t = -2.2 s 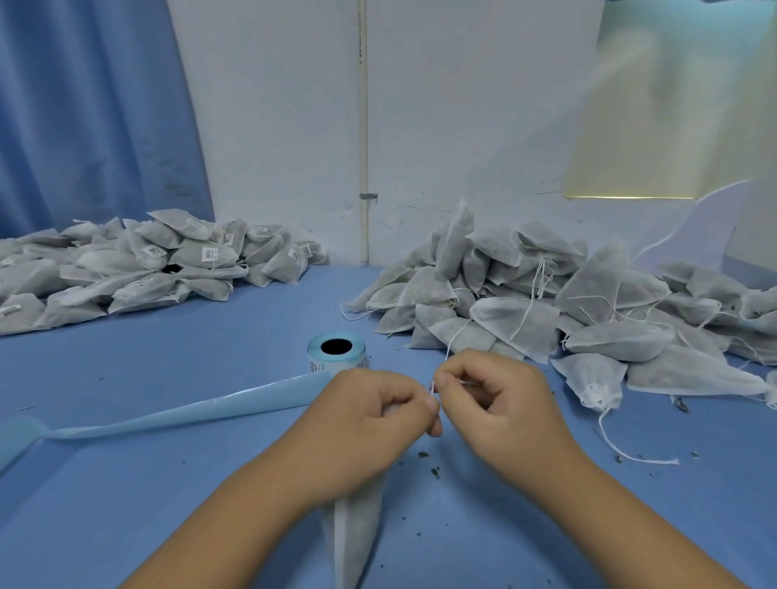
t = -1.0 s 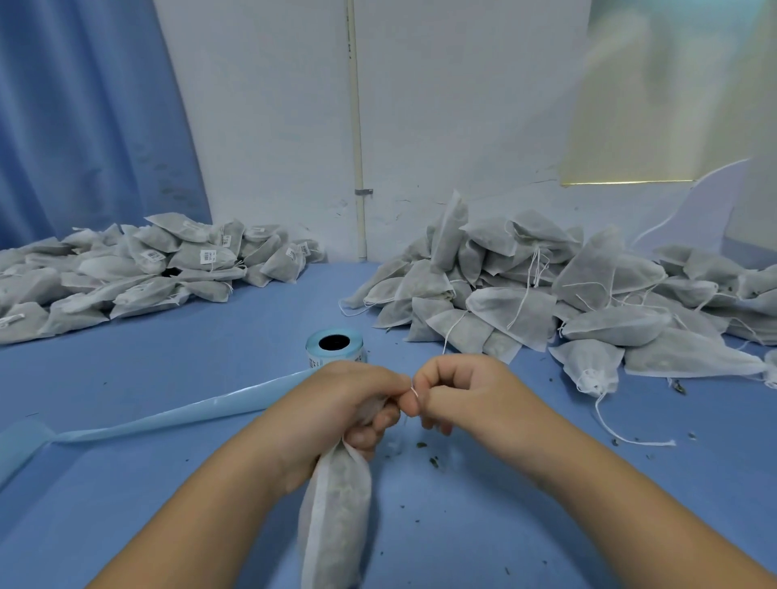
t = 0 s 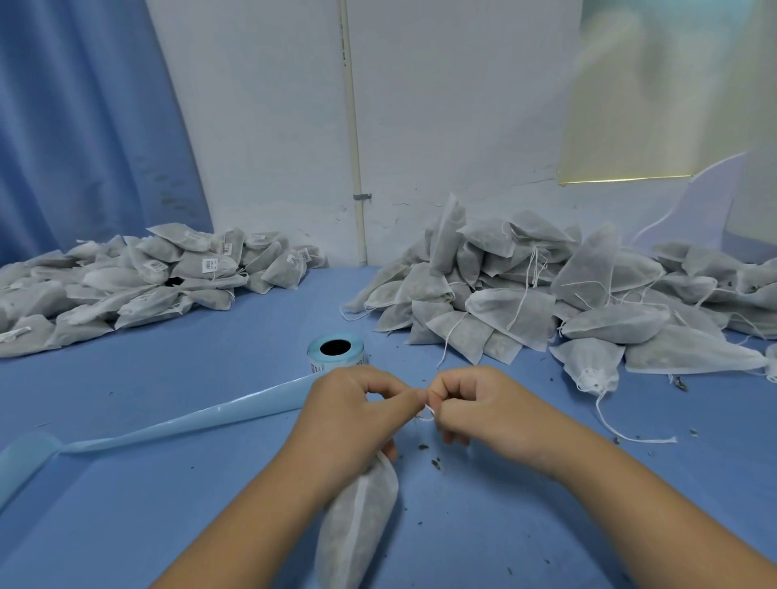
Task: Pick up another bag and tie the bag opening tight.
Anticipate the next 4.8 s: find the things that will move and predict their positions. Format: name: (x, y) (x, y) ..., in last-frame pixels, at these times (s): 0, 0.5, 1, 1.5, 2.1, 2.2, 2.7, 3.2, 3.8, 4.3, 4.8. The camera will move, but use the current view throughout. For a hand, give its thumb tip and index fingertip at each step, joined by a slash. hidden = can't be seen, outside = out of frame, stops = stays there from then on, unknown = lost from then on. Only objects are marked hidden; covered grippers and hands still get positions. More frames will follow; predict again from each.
white mesh drawstring bag: (357, 516) (361, 521) (354, 527) (344, 524) (345, 514) (345, 512) (365, 508) (370, 515) (376, 523) (330, 486) (351, 491)
left hand: (427, 389)/(421, 411) (410, 378)/(408, 409) (408, 383)/(396, 413) (411, 386)/(403, 405) (408, 376)/(407, 401) (403, 371)/(403, 403) (408, 362)/(417, 396) (405, 362)/(414, 391) (405, 363)/(412, 389) (360, 351)/(358, 382) (416, 416)/(384, 441)
right hand: (441, 420)/(432, 423) (413, 400)/(408, 388) (414, 406)/(395, 406) (409, 405)/(416, 424) (409, 395)/(410, 415) (407, 397)/(406, 411) (415, 388)/(420, 395) (408, 383)/(390, 390) (405, 380)/(407, 396) (435, 390)/(438, 395) (466, 347)/(470, 356)

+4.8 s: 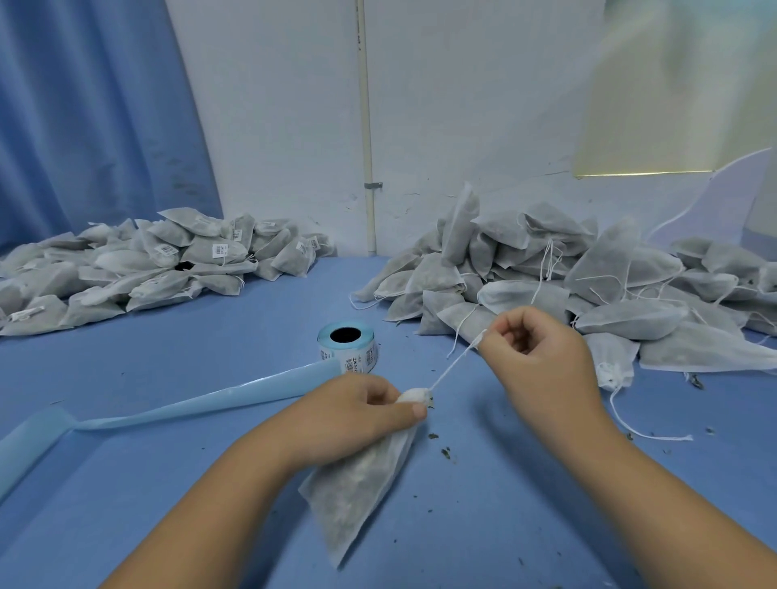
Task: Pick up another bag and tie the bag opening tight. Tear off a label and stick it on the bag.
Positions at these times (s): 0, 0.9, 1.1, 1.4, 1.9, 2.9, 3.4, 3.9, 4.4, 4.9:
white mesh drawstring bag: (362, 476) (405, 444) (408, 447) (411, 438) (362, 391) (282, 424) (283, 427) (281, 427) (285, 411) (302, 430)
blue label roll with trailing backing strip: (346, 347) (346, 347) (346, 347) (346, 347) (337, 345) (325, 342) (323, 342) (323, 343) (321, 340) (331, 340)
left hand: (428, 405)/(396, 428) (412, 363)/(420, 370) (409, 352)/(408, 385) (423, 352)/(426, 392) (367, 347)/(369, 360) (284, 377)/(284, 390) (289, 377)/(293, 391) (290, 378)/(296, 392) (294, 349)/(312, 340) (299, 371)/(312, 381)
right hand: (481, 337)/(485, 345) (437, 371)/(439, 373) (427, 397)/(429, 394) (426, 401)/(423, 398) (412, 399)/(393, 401) (341, 364)/(338, 341) (337, 372)/(338, 369) (344, 370)/(339, 368) (398, 360)/(386, 338) (359, 350)/(383, 363)

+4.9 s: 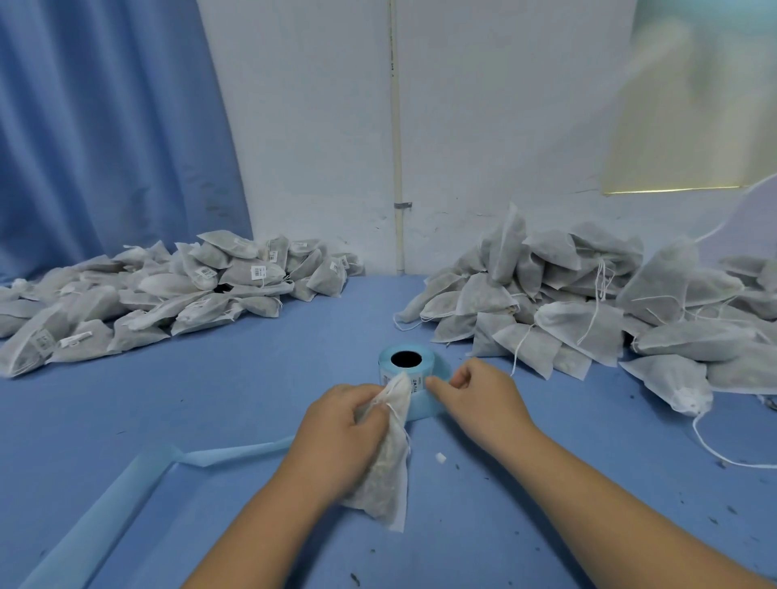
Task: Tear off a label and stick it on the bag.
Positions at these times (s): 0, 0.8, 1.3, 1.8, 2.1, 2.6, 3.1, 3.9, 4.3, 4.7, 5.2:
white mesh drawstring bag: (385, 461) (381, 449) (391, 461) (389, 461) (391, 461) (388, 451) (387, 453) (424, 508) (437, 513) (439, 514) (431, 500)
white barcode label: (420, 384) (472, 371) (484, 383) (479, 384) (467, 384) (449, 383) (432, 382) (468, 405) (466, 402) (452, 416) (436, 439)
left hand: (377, 400)/(389, 409) (366, 388)/(372, 403) (387, 395)/(402, 413) (387, 408)/(395, 424) (387, 408)/(386, 429) (382, 406)/(375, 420) (379, 409)/(361, 423) (442, 417)/(453, 438) (445, 462)/(468, 448) (452, 457)/(476, 446) (436, 459)/(459, 453)
right hand: (428, 376)/(452, 389) (484, 386)/(486, 395) (501, 399)/(493, 396) (492, 381)/(495, 360) (451, 385)/(454, 357) (431, 389)/(432, 355) (436, 382)/(426, 352) (485, 409)/(440, 384) (477, 402)/(451, 400) (463, 424)/(453, 417) (461, 450)/(433, 443)

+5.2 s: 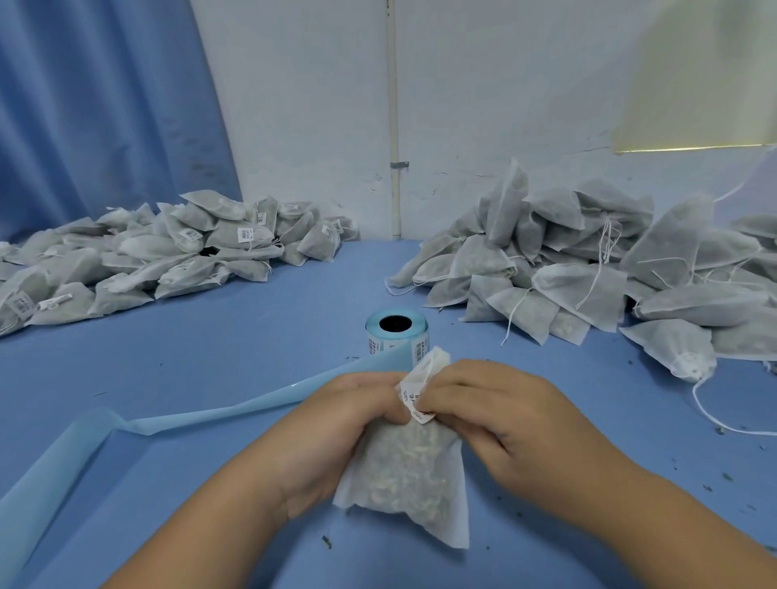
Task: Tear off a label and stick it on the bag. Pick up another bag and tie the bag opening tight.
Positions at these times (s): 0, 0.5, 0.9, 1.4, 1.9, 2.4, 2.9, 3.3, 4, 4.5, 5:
white mesh drawstring bag: (408, 464) (413, 399) (424, 396) (425, 423) (421, 425) (421, 411) (346, 333) (256, 205) (275, 220) stops
white barcode label: (415, 402) (434, 376) (445, 391) (433, 409) (429, 390) (424, 370) (302, 290) hidden hidden hidden hidden
left hand: (413, 422)/(441, 417) (416, 380)/(427, 338) (431, 387)/(434, 378) (420, 382)/(430, 387) (417, 366)/(424, 381) (418, 365)/(425, 373) (252, 315)/(260, 321) (213, 313)/(212, 324) (342, 323)/(349, 334) (527, 372)/(536, 377) (515, 370)/(525, 379)
right hand: (442, 413)/(412, 406) (425, 385)/(435, 352) (424, 403)/(432, 358) (427, 405)/(425, 388) (428, 384)/(424, 389) (426, 373)/(422, 391) (304, 314)/(313, 326) (223, 209)/(244, 201) (419, 308)/(404, 305) (550, 339)/(543, 331) (545, 320)/(540, 307)

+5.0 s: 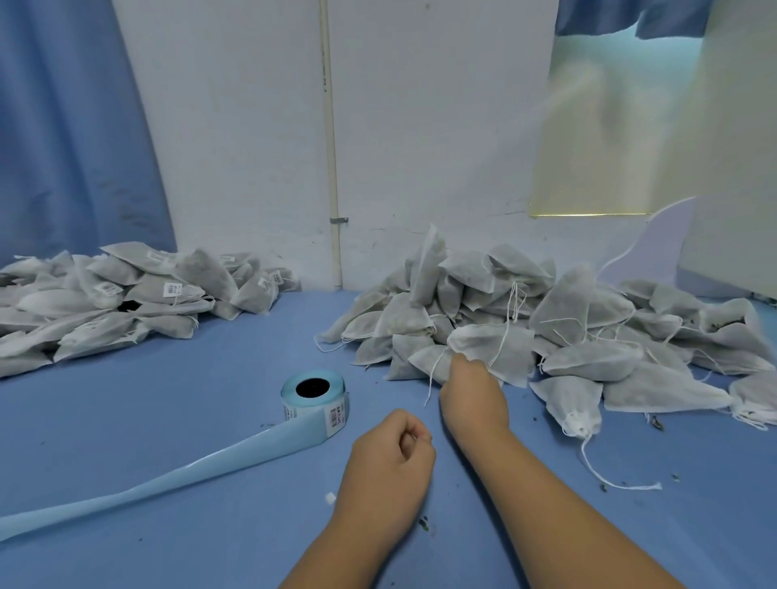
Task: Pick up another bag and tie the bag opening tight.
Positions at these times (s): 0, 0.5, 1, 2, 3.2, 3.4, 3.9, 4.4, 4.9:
white mesh drawstring bag: (432, 362) (417, 414) (403, 459) (360, 563) (369, 542) (364, 567) (366, 544) (366, 560) (359, 575)
left hand: (420, 437)/(428, 447) (368, 393)/(383, 401) (410, 428)/(430, 403) (425, 465)/(438, 478) (402, 401)/(434, 408) (449, 446)/(466, 476) (409, 411)/(402, 431) (419, 414)/(417, 437) (431, 428)/(428, 445)
right hand: (461, 378)/(457, 365) (443, 444)/(439, 430) (440, 420)/(454, 370) (441, 451)/(432, 463) (434, 456)/(428, 466) (458, 431)/(450, 447) (468, 404)/(464, 407) (466, 411)/(459, 400) (438, 434)/(440, 445)

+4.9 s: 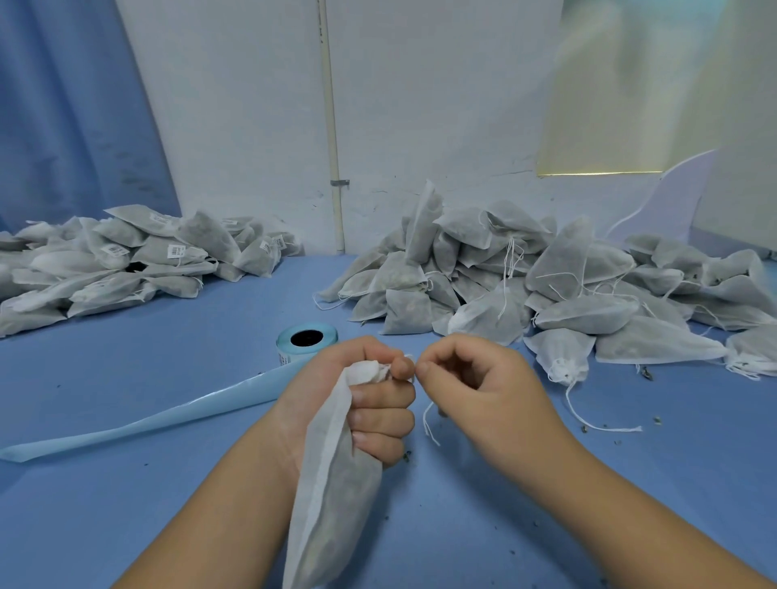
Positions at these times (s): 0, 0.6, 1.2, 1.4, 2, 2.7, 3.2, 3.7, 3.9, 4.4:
white mesh drawstring bag: (333, 486) (330, 488) (332, 493) (328, 498) (342, 499) (354, 488) (347, 487) (341, 485) (340, 485) (356, 498)
left hand: (405, 360)/(398, 372) (409, 365)/(406, 378) (413, 380)/(400, 393) (416, 390)/(401, 406) (420, 393)/(419, 414) (428, 374)/(414, 395) (417, 365)/(412, 395) (420, 366)/(423, 381) (418, 366)/(418, 385) (417, 361)/(414, 398)
right hand: (415, 370)/(415, 377) (420, 366)/(441, 373) (415, 383)/(416, 397) (415, 400)/(414, 414) (431, 409)/(421, 417) (434, 391)/(436, 401) (417, 378)/(416, 368) (411, 385)/(416, 405) (416, 385)/(417, 404) (415, 380)/(417, 394)

